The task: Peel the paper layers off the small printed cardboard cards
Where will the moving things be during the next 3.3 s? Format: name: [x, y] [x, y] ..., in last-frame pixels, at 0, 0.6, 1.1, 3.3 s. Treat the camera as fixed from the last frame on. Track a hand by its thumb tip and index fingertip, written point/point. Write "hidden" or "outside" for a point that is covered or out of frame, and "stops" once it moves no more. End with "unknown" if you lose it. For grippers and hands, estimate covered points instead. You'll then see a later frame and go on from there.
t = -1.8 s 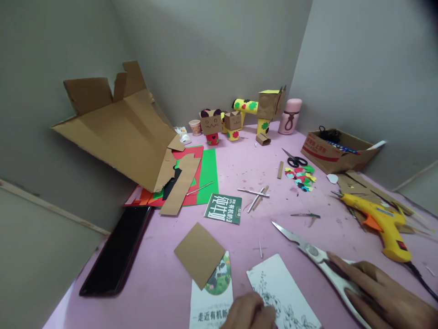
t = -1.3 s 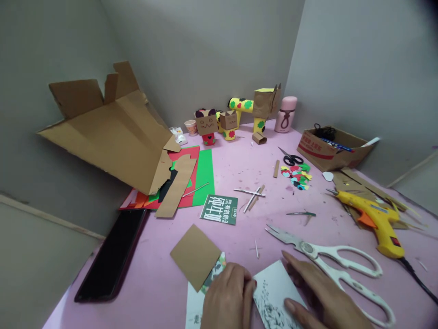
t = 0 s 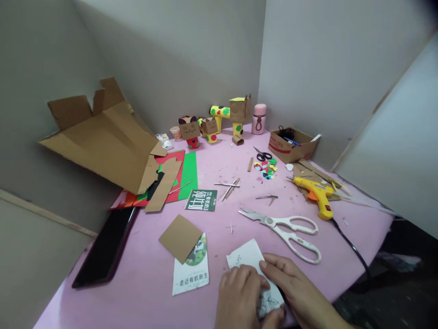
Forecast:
flower-print cardboard card: [255, 279] [253, 272] [249, 274] [260, 260]
left hand: [274, 311]/[268, 294] [264, 293]/[263, 304] [240, 267]/[242, 280] unknown
right hand: [257, 262]/[256, 275] [262, 278]/[250, 275] [256, 298]/[239, 273] [260, 262]/[260, 268]

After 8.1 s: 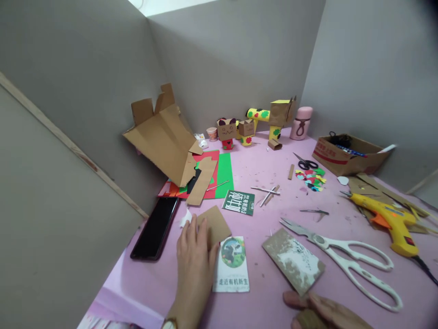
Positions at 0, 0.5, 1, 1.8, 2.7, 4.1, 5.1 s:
cow-print cardboard card: [231, 265] [234, 265] [261, 288] [278, 279] [276, 278] [271, 274] [271, 275]
left hand: [216, 243]/[208, 225] [232, 263]/[226, 238] [245, 276]/[242, 254] [294, 328]/[278, 269] [291, 328]/[280, 270] [279, 298]/[279, 302] [221, 251]/[228, 251]

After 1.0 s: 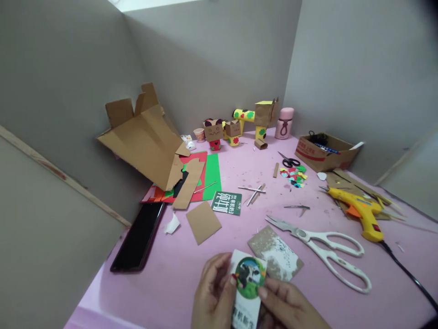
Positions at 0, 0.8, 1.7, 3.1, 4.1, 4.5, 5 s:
cow-print cardboard card: [247, 290] [264, 279] [262, 278] [257, 274] [257, 275] [262, 271] [283, 286]
left hand: [231, 280]/[229, 257] [279, 326]/[264, 269] [276, 327]/[266, 269] [265, 298]/[266, 302] [207, 256]/[215, 255] [257, 297]/[270, 282] unknown
right hand: [258, 282]/[247, 294] [275, 268]/[260, 277] [269, 274]/[258, 285] [271, 311]/[252, 267] [279, 288]/[265, 272] [291, 274]/[270, 253] [296, 275]/[267, 251]

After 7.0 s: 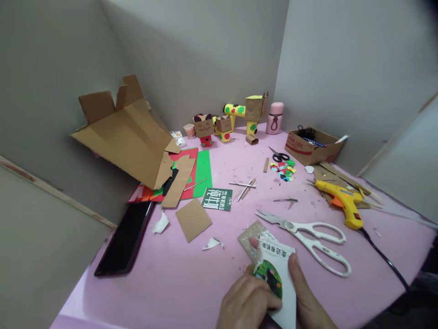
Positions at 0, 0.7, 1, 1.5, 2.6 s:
right hand: [286, 252]/[257, 244] [275, 253]/[242, 256] [273, 242]/[241, 260] [268, 241]/[240, 261] [273, 234]/[250, 260]

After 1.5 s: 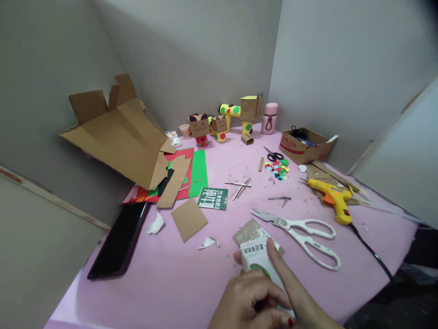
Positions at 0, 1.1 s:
left hand: [301, 321]/[294, 315] [279, 324]/[279, 293]
right hand: [262, 239]/[235, 259] [267, 232]/[245, 257]

